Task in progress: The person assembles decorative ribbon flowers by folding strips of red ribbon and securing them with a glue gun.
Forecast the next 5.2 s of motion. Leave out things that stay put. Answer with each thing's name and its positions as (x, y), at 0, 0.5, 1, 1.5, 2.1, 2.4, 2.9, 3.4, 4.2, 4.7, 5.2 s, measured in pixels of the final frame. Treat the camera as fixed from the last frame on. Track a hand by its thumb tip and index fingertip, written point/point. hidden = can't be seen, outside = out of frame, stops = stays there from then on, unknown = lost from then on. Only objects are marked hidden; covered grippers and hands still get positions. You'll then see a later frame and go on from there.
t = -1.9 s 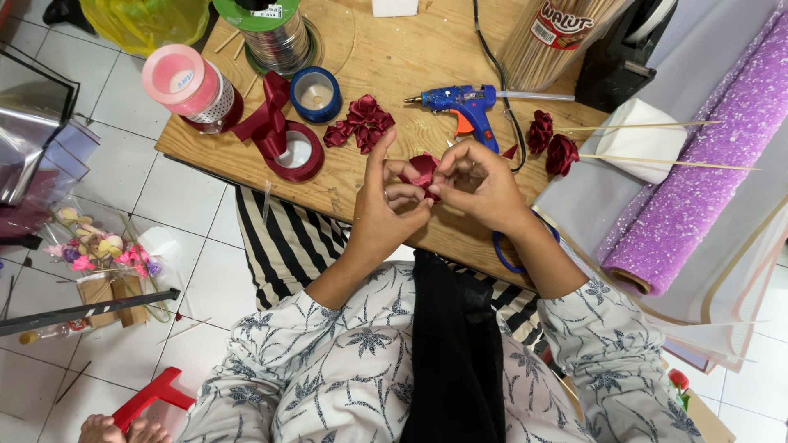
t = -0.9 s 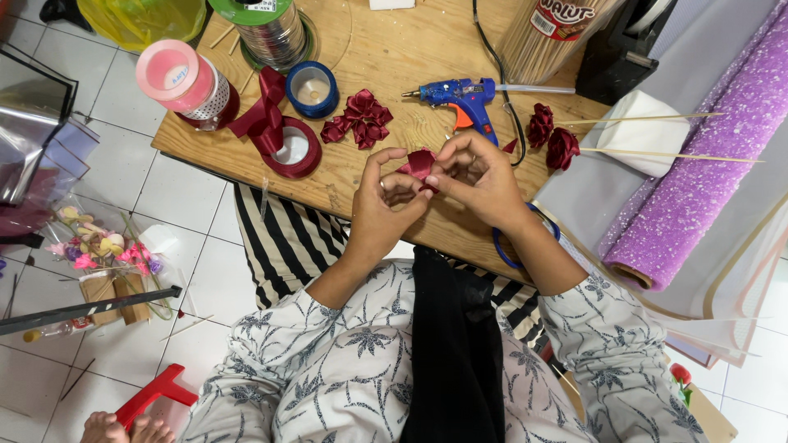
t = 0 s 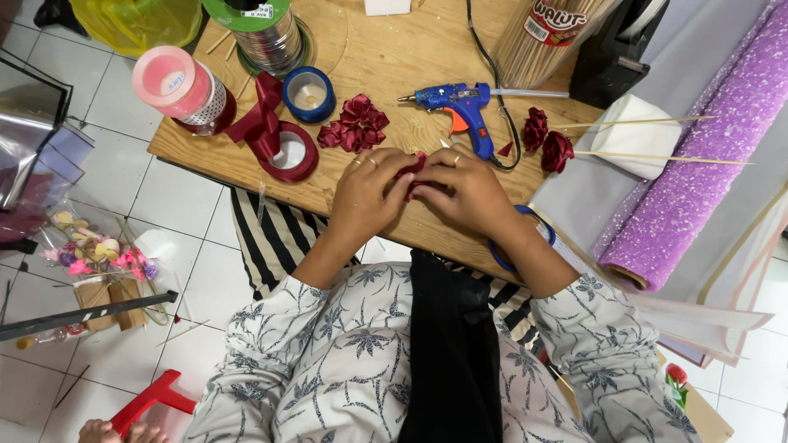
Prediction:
blue hot glue gun: (458, 101) (458, 101) (458, 104) (481, 106) (471, 132) (469, 133) (466, 136) (456, 140) (460, 146) stops
red satin ribbon piece: (417, 165) (418, 166) (408, 159) (396, 156) (395, 155) (394, 156) (395, 159) (394, 157) (378, 148) stops
left hand: (411, 175)/(417, 159) (410, 175)/(412, 156) (405, 170)/(403, 158) (390, 161)/(378, 146) (390, 161)/(375, 142) (389, 162)/(375, 146) (389, 162)/(376, 146) (388, 163)/(376, 147) (377, 159)/(347, 136) stops
right hand: (413, 190)/(414, 179) (439, 156)/(428, 151) (472, 133)/(479, 106) (477, 136)/(499, 113) (471, 157)/(489, 131) (468, 159)/(489, 134) (466, 159)/(482, 129) (461, 162)/(479, 136) (466, 168)/(477, 146) (462, 170)/(472, 141) (462, 172)/(470, 148)

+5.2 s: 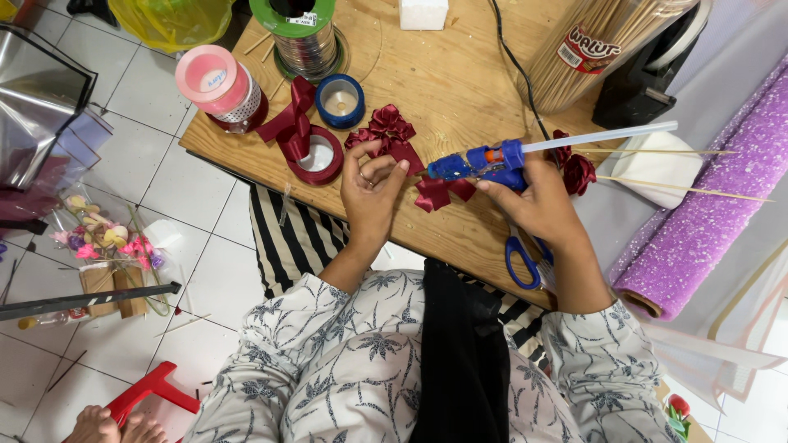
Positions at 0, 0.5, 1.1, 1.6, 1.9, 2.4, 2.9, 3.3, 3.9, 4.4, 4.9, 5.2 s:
blue hot glue gun: (484, 162) (478, 165) (496, 143) (485, 111) stops
red satin ribbon piece: (406, 158) (405, 157) (399, 152) (420, 161) (439, 175) stops
left hand: (405, 164)/(376, 143) (404, 163)/(370, 137) (396, 160)/(359, 137) (418, 172)/(385, 137) (433, 181)/(407, 135) (433, 188)/(405, 135) (434, 186)/(406, 132) (435, 188)/(409, 132) (441, 198)/(421, 136) (436, 198)/(419, 137) (437, 199)/(415, 135) (432, 195)/(412, 133)
right hand: (486, 186)/(495, 163) (480, 187)/(493, 161) (488, 164)/(507, 138) (481, 161)/(501, 115) (452, 181)/(451, 161) (447, 182)/(452, 172) (449, 181)/(440, 180) (450, 180)/(439, 178) (452, 188)/(449, 177) (449, 189)/(447, 190) (451, 191)/(443, 194) (451, 191)/(442, 186)

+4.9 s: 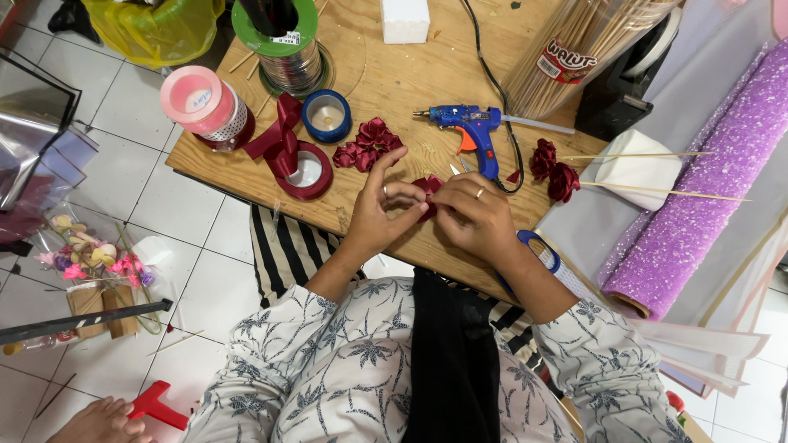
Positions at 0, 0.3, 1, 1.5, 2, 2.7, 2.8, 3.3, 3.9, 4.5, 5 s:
left hand: (425, 208)/(401, 146) (420, 204)/(398, 144) (424, 209)/(402, 147) (415, 199)/(390, 140) (419, 204)/(397, 145) (424, 207)/(403, 146) (425, 210)/(405, 148) (417, 200)/(394, 147) (420, 205)/(400, 148) (421, 206)/(399, 148) (427, 213)/(412, 157)
right hand: (438, 200)/(431, 204) (438, 201)/(429, 196) (434, 201)/(437, 186) (427, 209)/(427, 201) (428, 207)/(434, 201) (429, 208)/(438, 205) (429, 207)/(438, 206) (422, 208)/(426, 202) (429, 202)/(436, 201) (440, 201)/(441, 194) (434, 201)/(442, 183)

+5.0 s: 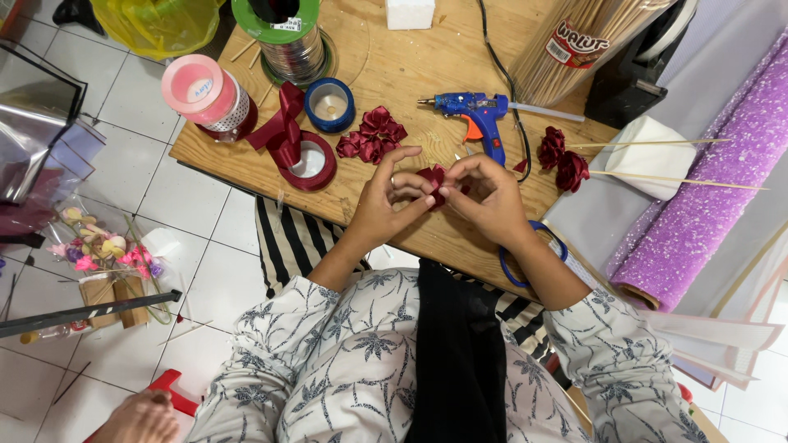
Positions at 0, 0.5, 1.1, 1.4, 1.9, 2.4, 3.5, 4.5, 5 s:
blue hot glue gun: (475, 108) (475, 108) (475, 108) (477, 107) (487, 99) (498, 118) (487, 130) (481, 146) (481, 141)
red satin ribbon piece: hidden hidden (436, 187) (427, 176) (406, 175) (405, 177) (414, 182) (404, 164) (403, 164)
left hand: (432, 204)/(417, 148) (421, 182)/(409, 154) (443, 196)/(439, 174) (438, 199)/(442, 186) (410, 187)/(412, 168) (402, 180)/(421, 178) (417, 180)/(424, 166) (408, 174)/(397, 161) (404, 172)/(396, 161)
right hand: (440, 192)/(447, 173) (457, 167)/(457, 162) (450, 182)/(442, 176) (478, 152)/(481, 126) (493, 144)/(515, 105) (485, 157)/(514, 123) (480, 160)/(509, 126) (482, 171)/(504, 136) (482, 164)/(507, 128)

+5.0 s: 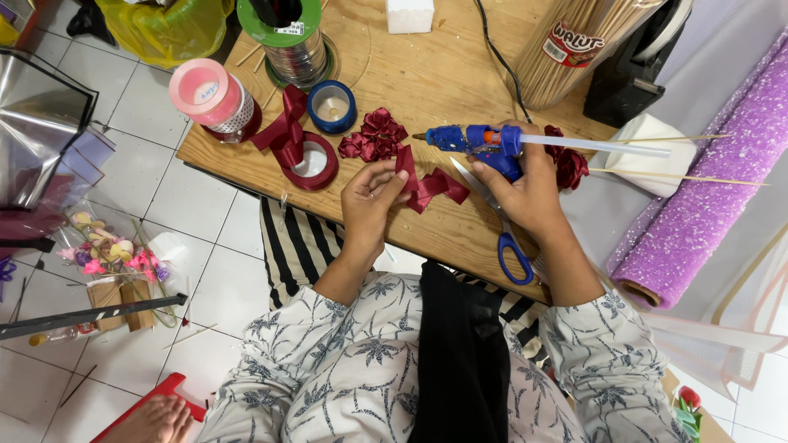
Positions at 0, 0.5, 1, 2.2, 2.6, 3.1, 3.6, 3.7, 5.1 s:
blue hot glue gun: (481, 141) (477, 151) (476, 150) (472, 157) (470, 156) (479, 152) (469, 160) (469, 159) (468, 108)
red satin ribbon piece: (405, 165) (404, 169) (405, 167) (385, 154) (387, 156) (388, 155) (387, 155) (387, 154) (434, 181)
left hand: (406, 173)/(398, 162) (398, 168)/(397, 161) (400, 169)/(397, 161) (383, 161)/(376, 159) (385, 163)/(378, 162) (386, 164)/(378, 162) (386, 162)/(378, 160) (387, 162)/(378, 160) (430, 187)/(426, 173)
right hand: (483, 164)/(507, 129) (472, 172)/(495, 137) (474, 171)/(498, 136) (473, 176)/(491, 140) (472, 174)/(489, 137) (478, 172)/(502, 134) (471, 178)/(487, 142) (469, 178)/(485, 142) (441, 182)/(447, 164)

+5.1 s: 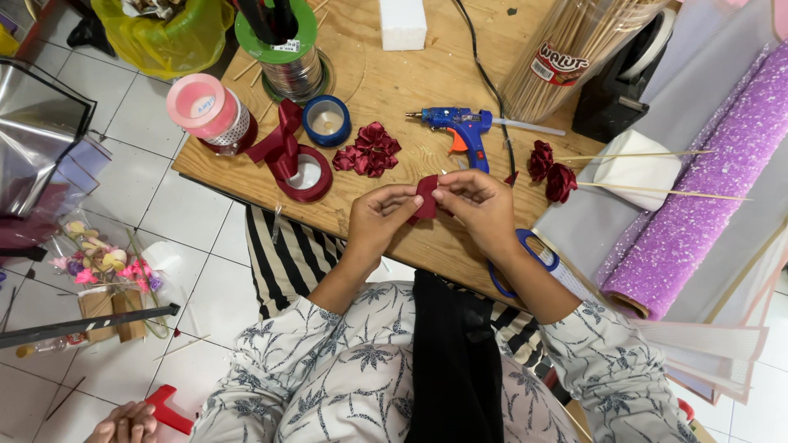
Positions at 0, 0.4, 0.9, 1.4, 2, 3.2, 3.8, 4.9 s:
red satin ribbon piece: (427, 193) (423, 195) (418, 189) (410, 181) (420, 194) (422, 196) stops
left hand: (423, 198)/(420, 185) (419, 197)/(418, 184) (410, 191)/(410, 180) (400, 188)/(399, 179) (413, 196)/(412, 183) (418, 199)/(419, 186) (429, 208)/(431, 194) (426, 211)/(428, 204)
right hand: (434, 194)/(440, 176) (429, 196)/(437, 180) (448, 182)/(460, 184) (504, 159)/(491, 176) (434, 196)/(438, 173) (427, 196)/(421, 200) (434, 201)/(435, 194) (434, 210)/(428, 209)

